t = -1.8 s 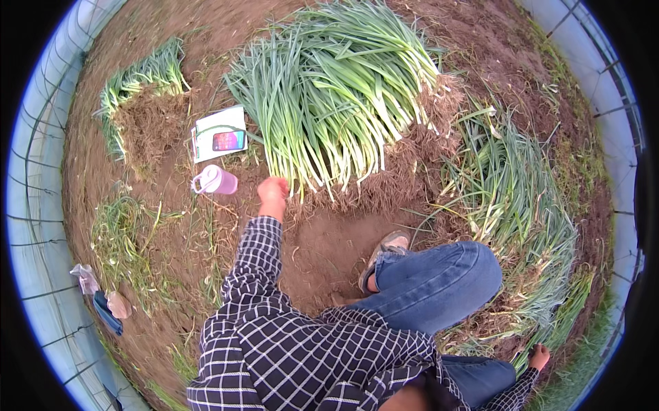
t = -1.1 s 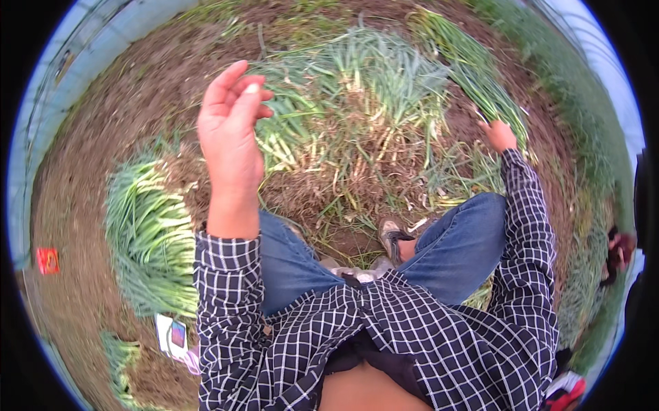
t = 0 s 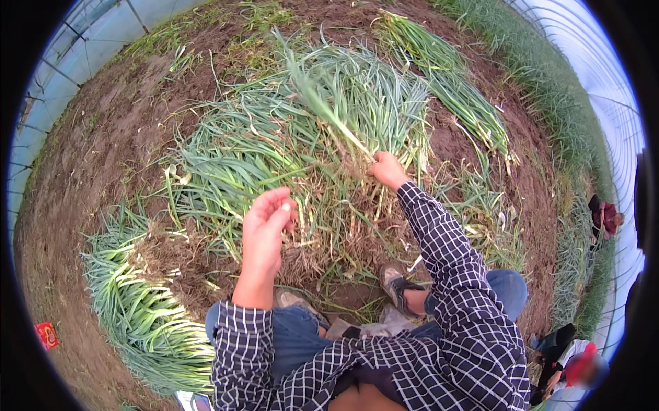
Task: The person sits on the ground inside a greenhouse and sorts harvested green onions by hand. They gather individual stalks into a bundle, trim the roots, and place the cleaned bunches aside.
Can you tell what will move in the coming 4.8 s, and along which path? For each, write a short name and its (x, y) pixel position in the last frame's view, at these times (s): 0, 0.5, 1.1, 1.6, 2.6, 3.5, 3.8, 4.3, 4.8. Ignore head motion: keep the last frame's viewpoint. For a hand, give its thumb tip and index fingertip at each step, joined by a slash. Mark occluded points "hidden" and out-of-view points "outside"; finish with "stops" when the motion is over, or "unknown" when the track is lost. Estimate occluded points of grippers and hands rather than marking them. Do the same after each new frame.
bunch of green onions: (335, 121) (315, 161) (260, 193) (274, 184) (273, 188) (280, 190) (249, 190) (253, 197) (283, 198)
thick green onion: hidden hidden (314, 155) (337, 159) (337, 159) (337, 159) (337, 159) (330, 131) (303, 213)
left hand: (287, 205)/(287, 192) (276, 199)/(276, 192) (282, 197)/(281, 188) (295, 194)/(293, 184) (259, 179)/(267, 180) (285, 183)/(294, 187) (244, 182)/(254, 182) (249, 176)/(263, 174) (304, 190)/(301, 193)
right hand: (368, 170)/(371, 163) (348, 192)/(346, 187) (333, 194)/(334, 189) (314, 216)/(312, 219) (431, 188)/(425, 186) (360, 180)/(353, 185) (394, 178)/(394, 175) (344, 163)/(340, 164) (321, 248)/(319, 247)

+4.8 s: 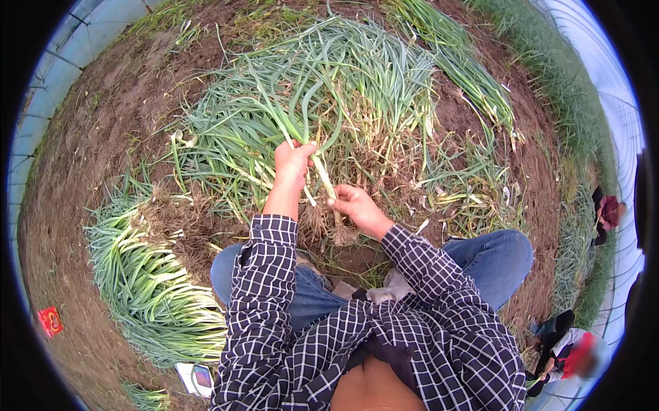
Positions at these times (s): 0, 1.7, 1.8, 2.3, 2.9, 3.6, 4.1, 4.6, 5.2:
bunch of green onions: (292, 149) (269, 140) (268, 137) (177, 129) (278, 141) (277, 145) (275, 145) (244, 142) (257, 143)
thin green onion: hidden hidden hidden (339, 109) (323, 136) (331, 145) hidden hidden hidden
green onion: hidden hidden hidden hidden hidden hidden hidden (334, 86) (367, 109)
left hand: (314, 141)/(311, 145) (271, 127)/(276, 130) (268, 124)/(272, 126) (170, 119)/(186, 99) (307, 134)/(309, 135) (303, 133)/(304, 133) (284, 129)/(288, 130) (245, 121)/(253, 120) (261, 119)/(272, 122)
right hand: (329, 198)/(327, 199) (413, 158)/(411, 148) (432, 154)/(430, 136) (343, 141)/(353, 137) (342, 181)/(339, 170) (406, 163)/(400, 166) (360, 151)/(362, 150) (344, 110)/(348, 113) (366, 156)/(361, 156)

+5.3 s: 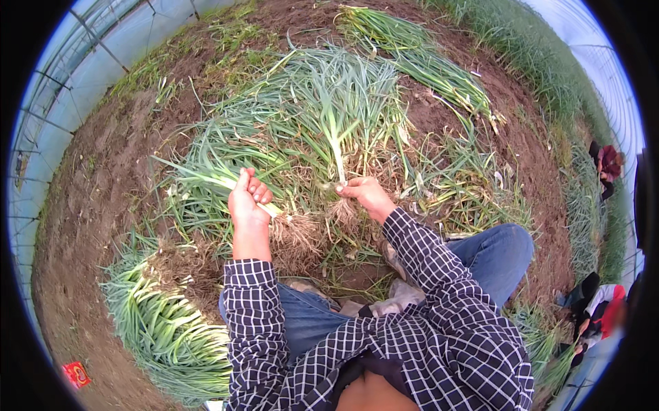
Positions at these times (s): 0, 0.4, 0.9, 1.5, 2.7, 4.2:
bunch of green onions: (239, 189) (268, 185) (288, 173) (262, 164) (297, 176) (296, 178)
green onion: (336, 144) (317, 166) (316, 176) (292, 149) (326, 182) (323, 181)
left hand: (241, 168)/(251, 171) (288, 175)/(292, 177) (313, 171)/(311, 169) (277, 143)/(278, 142) (322, 171)/(322, 170) (316, 172)/(317, 172)
right hand: (339, 188)/(339, 190) (332, 222)/(333, 223) (333, 200)/(334, 195) (465, 172)/(462, 172) (374, 176)/(368, 178) (393, 188)/(391, 190)

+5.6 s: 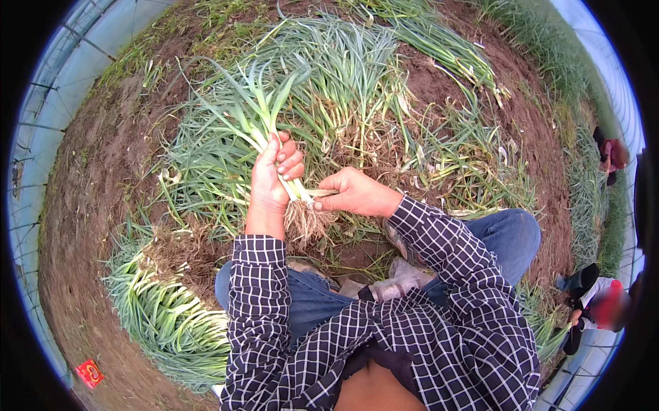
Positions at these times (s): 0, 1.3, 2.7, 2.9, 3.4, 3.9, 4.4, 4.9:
bunch of green onions: (270, 149) (226, 141) (257, 148) (262, 143) (240, 146) (256, 146) (264, 147) (280, 148)
green onion: hidden (343, 110) (289, 141) (283, 137) (293, 138) (285, 141) (299, 151) hidden
left hand: (273, 134)/(286, 137) (240, 122)/(246, 125) (278, 131)/(277, 132) (284, 132)/(287, 134) (257, 125)/(260, 129) (266, 127)/(273, 127) (279, 134)/(285, 132) (297, 142)/(303, 132)
right hand: (318, 210)/(318, 207) (344, 135)/(349, 137) (312, 157)/(318, 135) (301, 146)/(298, 143) (412, 153)/(404, 160) (323, 164)/(320, 155) (356, 184)/(357, 182) (313, 143)/(309, 140)

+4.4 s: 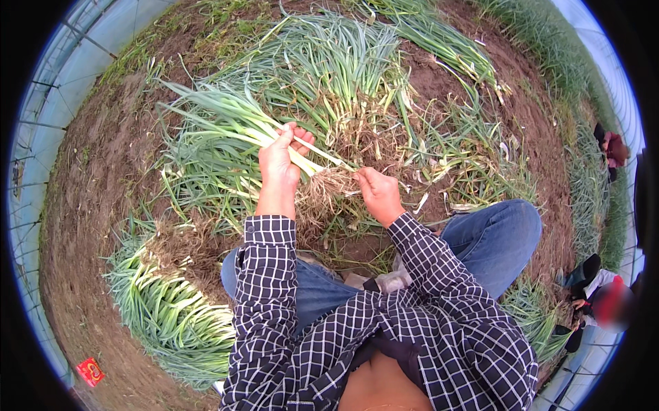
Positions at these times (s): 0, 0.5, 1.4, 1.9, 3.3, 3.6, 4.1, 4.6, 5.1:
bunch of green onions: (268, 139) (285, 139) (279, 146) (185, 146) (211, 155) (221, 150) (272, 135) (281, 131) (284, 133)
long green onion: hidden hidden hidden hidden outside (311, 119) (312, 147) (311, 136) (312, 136)
left hand: (283, 126)/(289, 124) (302, 133)/(308, 123) (273, 129)/(299, 134) (177, 134)/(205, 107) (203, 129)/(216, 116) (227, 128)/(234, 120) (297, 137)/(293, 133) (316, 146)/(307, 140) (316, 147)/(308, 142)
right hand: (360, 175)/(361, 174) (318, 134)/(314, 132) (299, 137)/(294, 142) (379, 124)/(381, 120) outside (316, 138)/(308, 140) (327, 190)/(321, 193) (317, 104)/(324, 95) (466, 37)/(456, 37)

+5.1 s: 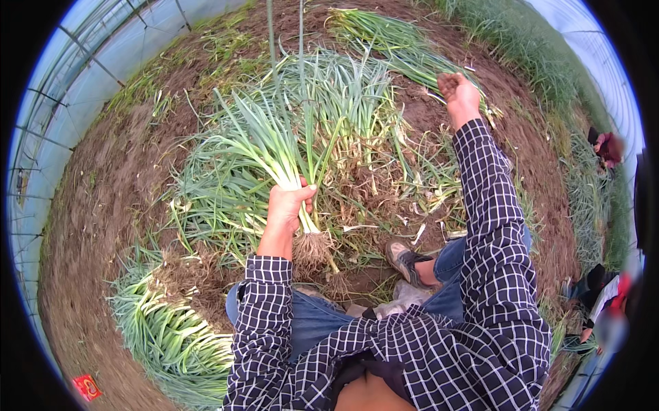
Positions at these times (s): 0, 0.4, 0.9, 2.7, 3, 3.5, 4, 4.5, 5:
bunch of green onions: (285, 175) (293, 176) (292, 179) (285, 178) (273, 173) (245, 173) (262, 176) (251, 176) (248, 175)
long green onion: (311, 177) (318, 176) (315, 183) (313, 186) (305, 171) (282, 164) (291, 166) (290, 162) (291, 160)
left hand: (315, 187)/(307, 182) (319, 190)/(313, 185) (317, 190)/(310, 187) (314, 180)/(310, 178) (297, 168)/(297, 165) (260, 159)/(260, 157) (279, 160)/(279, 159) (265, 157)/(265, 157) (254, 155)/(255, 156)
right hand: (449, 71)/(439, 72) (322, 116)/(324, 103) (469, 89)/(474, 87) (354, 98)/(359, 110) (346, 155)/(339, 159) (442, 162)/(445, 182) (328, 174)/(327, 170) (387, 150)/(381, 148) (360, 193)/(361, 162)

